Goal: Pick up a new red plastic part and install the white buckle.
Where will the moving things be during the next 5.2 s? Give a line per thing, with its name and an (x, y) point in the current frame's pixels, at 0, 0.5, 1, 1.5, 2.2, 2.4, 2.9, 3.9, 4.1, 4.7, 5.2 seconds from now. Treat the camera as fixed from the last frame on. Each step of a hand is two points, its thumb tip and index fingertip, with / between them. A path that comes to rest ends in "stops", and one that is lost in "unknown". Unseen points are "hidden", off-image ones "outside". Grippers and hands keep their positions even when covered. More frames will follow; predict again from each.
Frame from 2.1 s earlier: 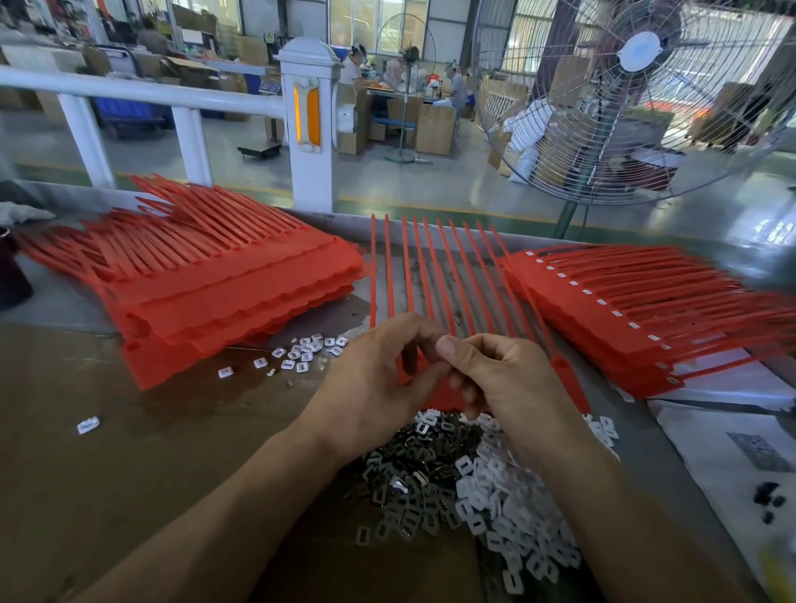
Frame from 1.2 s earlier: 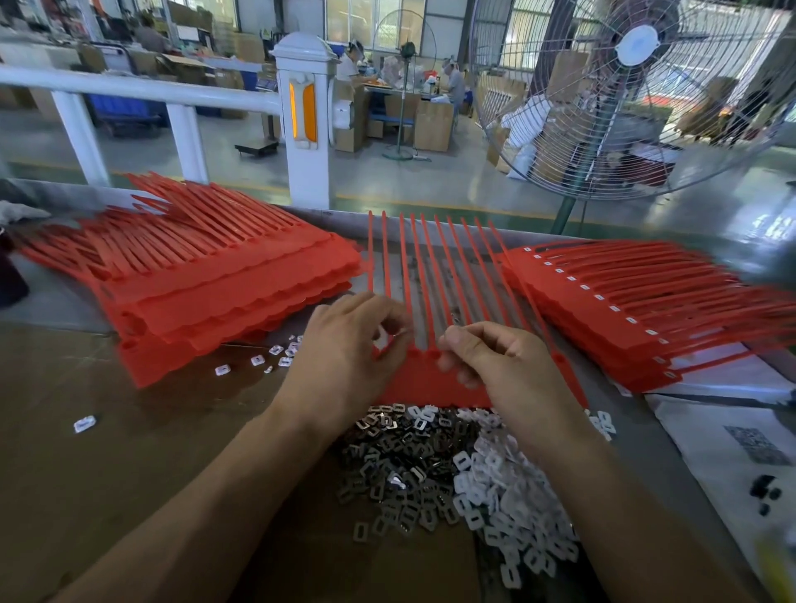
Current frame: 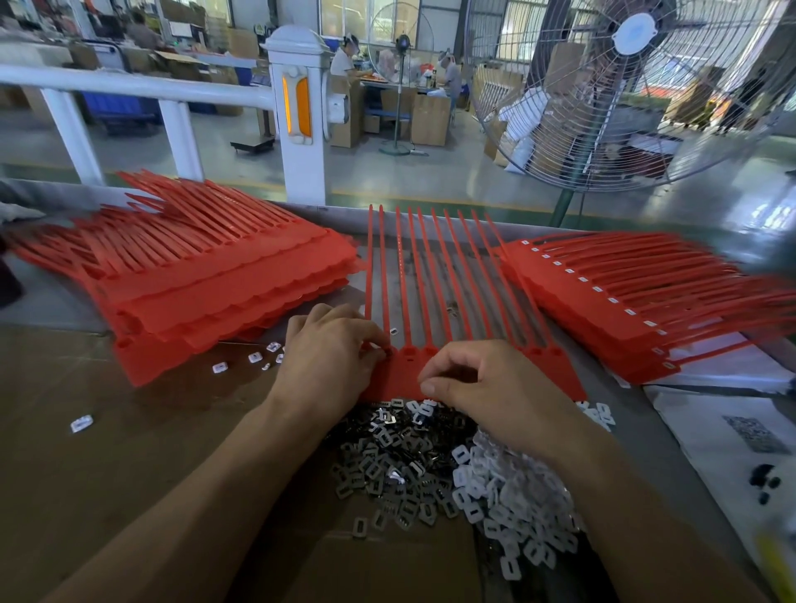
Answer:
small white buckle: hidden (412, 409) (417, 385) hidden hidden hidden hidden hidden hidden hidden hidden
small metal clip: hidden hidden hidden (414, 418) (427, 347) (435, 344) (441, 336) (409, 350) (410, 351) hidden hidden
left hand: (383, 344)/(391, 337) (383, 349)/(396, 343) (390, 341)/(399, 334) (393, 343)/(402, 337) (416, 345)/(421, 342) (427, 355)/(431, 348) (440, 353)/(433, 343) (412, 344)/(408, 339) (411, 344)/(407, 340) (401, 346)/(405, 340) (392, 353)/(408, 342)
right hand: (419, 383)/(420, 387) (408, 415)/(410, 409) (417, 373)/(416, 383) (408, 420)/(421, 414) (431, 350)/(431, 362) (443, 339)/(436, 344) (441, 333)/(431, 342) (445, 338)/(438, 356) (444, 337)/(438, 355) (437, 354)/(434, 366) (431, 405)/(439, 407)

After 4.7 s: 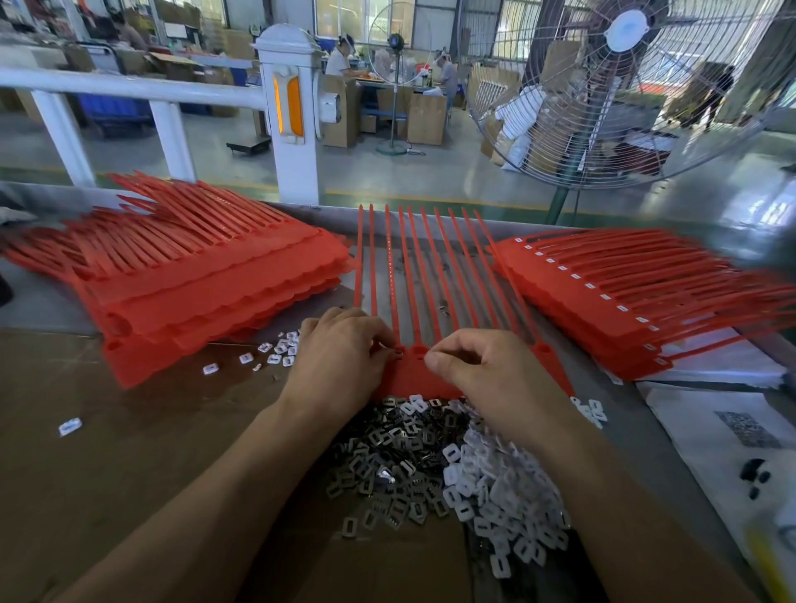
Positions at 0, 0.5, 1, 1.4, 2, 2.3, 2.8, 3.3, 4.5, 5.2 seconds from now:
small metal clip: hidden hidden hidden hidden hidden hidden (423, 367) (420, 338) (412, 325) (412, 325)
left hand: (393, 345)/(397, 339) (384, 352)/(399, 341) (384, 352)/(404, 340) (382, 353)/(403, 342) (383, 355)/(402, 346) (388, 353)/(403, 345) (392, 350)/(406, 343) (424, 342)/(419, 355) (405, 318)/(405, 348) (412, 318)/(407, 341)
right hand: (427, 353)/(425, 364) (422, 404)/(430, 406) (408, 407)/(419, 403) (420, 415)/(432, 408) (423, 407)/(431, 409) (415, 413)/(428, 414) (426, 367)/(426, 377) (425, 344)/(413, 336) (414, 330)/(413, 328) (413, 334)/(413, 324)

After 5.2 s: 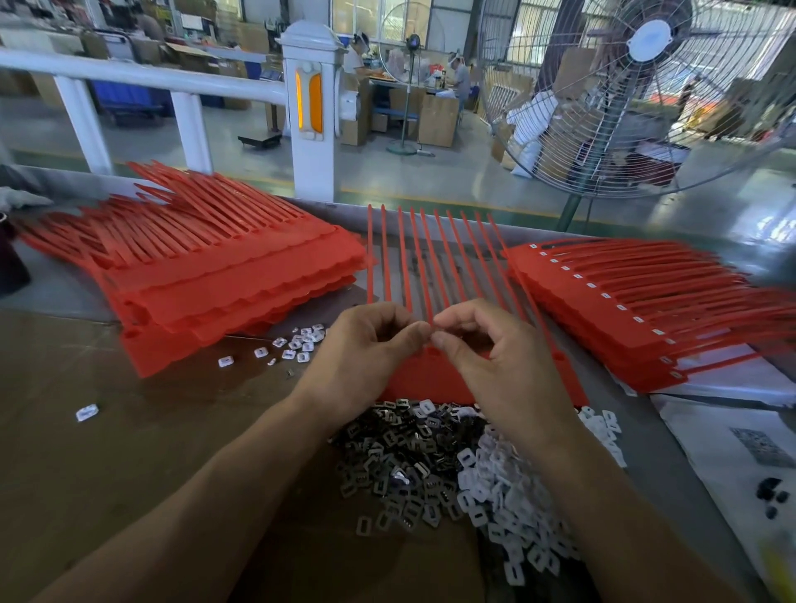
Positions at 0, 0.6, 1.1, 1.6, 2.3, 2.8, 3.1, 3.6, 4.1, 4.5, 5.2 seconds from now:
small metal clip: (432, 327) (438, 350) stops
small metal clip: hidden hidden hidden hidden hidden hidden hidden (392, 391) (436, 340) (455, 331) (456, 343)
left hand: (433, 320)/(425, 342) (395, 341)/(394, 320) (399, 350)/(390, 325) (398, 351)/(390, 333) stops
right hand: (432, 336)/(433, 326) (437, 349)/(438, 342) (432, 351)/(434, 346) (448, 351)/(434, 347) (454, 346)/(435, 345) (390, 417)/(381, 402) (390, 413)/(379, 406) (394, 389)/(389, 391) (437, 337)/(436, 358) (459, 325)/(452, 337) (465, 348)/(458, 336)

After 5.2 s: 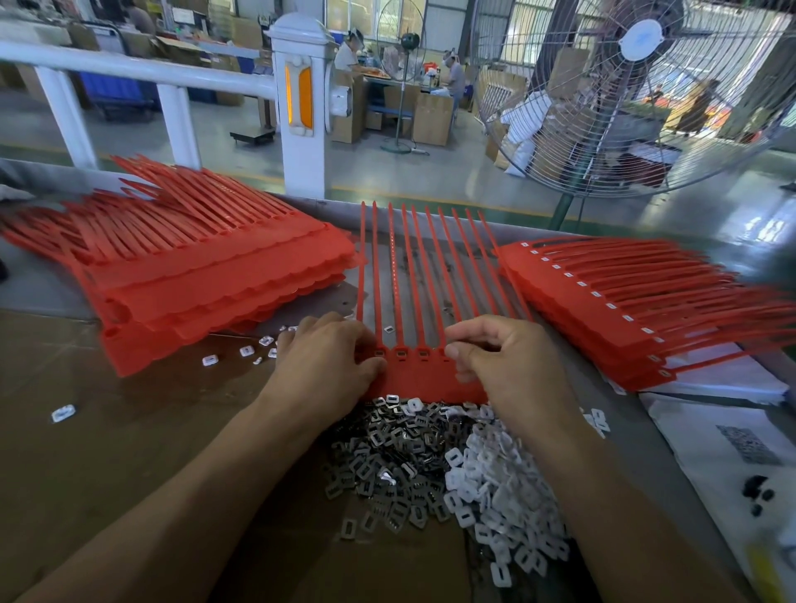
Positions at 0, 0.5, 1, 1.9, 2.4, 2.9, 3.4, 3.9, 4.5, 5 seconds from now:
small metal clip: hidden hidden hidden hidden hidden (415, 411) (436, 352) (475, 339) (467, 350) (466, 352)
right hand: (454, 347)/(448, 335) (458, 343)/(454, 330) (447, 346)/(439, 337) (455, 350)/(441, 346) (403, 420)/(417, 413) (412, 412)/(425, 410) (437, 355)/(438, 356) (475, 339)/(470, 331) (472, 347)/(462, 338) (469, 351)/(459, 338)

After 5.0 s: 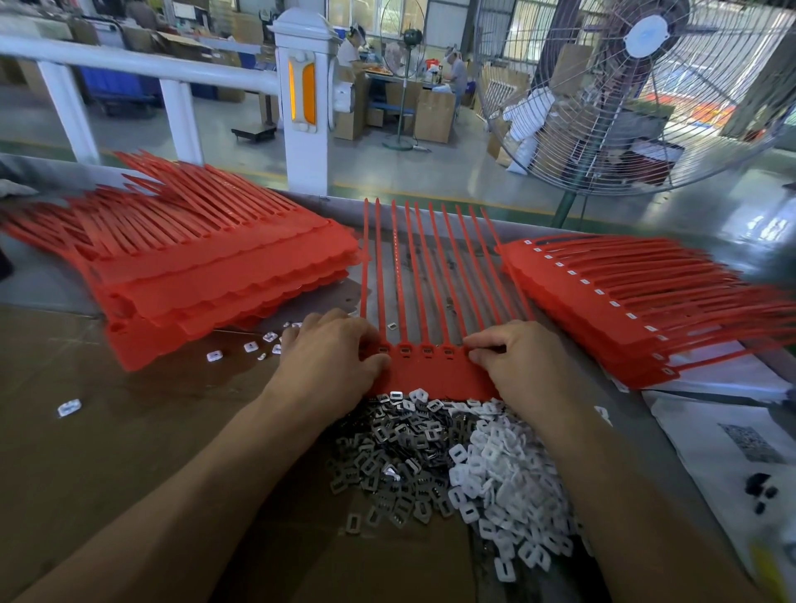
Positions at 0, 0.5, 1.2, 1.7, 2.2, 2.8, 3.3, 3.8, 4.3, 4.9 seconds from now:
small metal clip: hidden hidden hidden (428, 402) (469, 344) (492, 341) (490, 346) (493, 352) hidden hidden
right hand: (473, 347)/(463, 334) (481, 352)/(470, 343) (437, 369)/(436, 374) (423, 401)/(435, 399) (469, 341)/(470, 344) (496, 340)/(491, 337) (493, 341)/(486, 343) (508, 345)/(496, 342) (483, 342)/(477, 346) (426, 400)/(435, 400)

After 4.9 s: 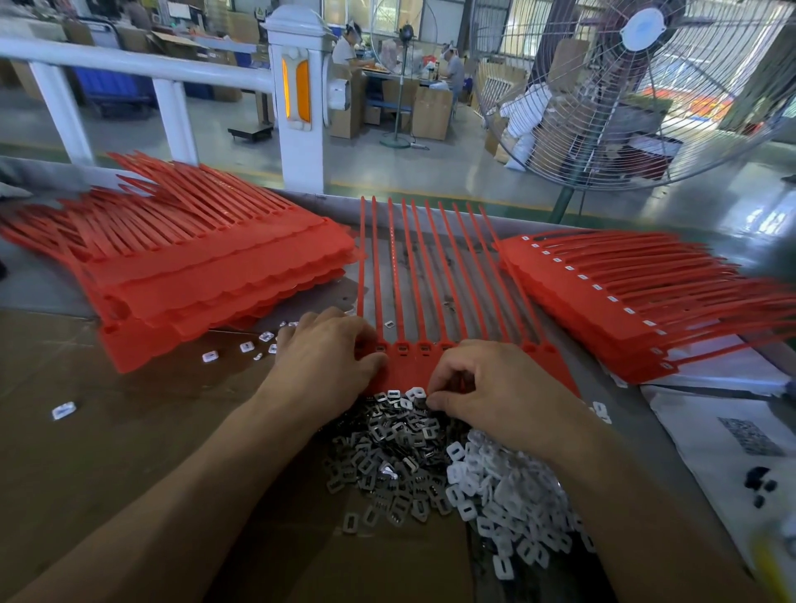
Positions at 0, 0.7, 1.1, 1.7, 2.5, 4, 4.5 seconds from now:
small metal clip: hidden (447, 353) (488, 335) (532, 339) (509, 343) (509, 348) hidden
right hand: (424, 399)/(433, 399) (451, 358)/(450, 358) (486, 336)/(483, 330) (534, 329)/(530, 338) (504, 336)/(509, 345) (535, 334)/(520, 352) (428, 390)/(431, 387)

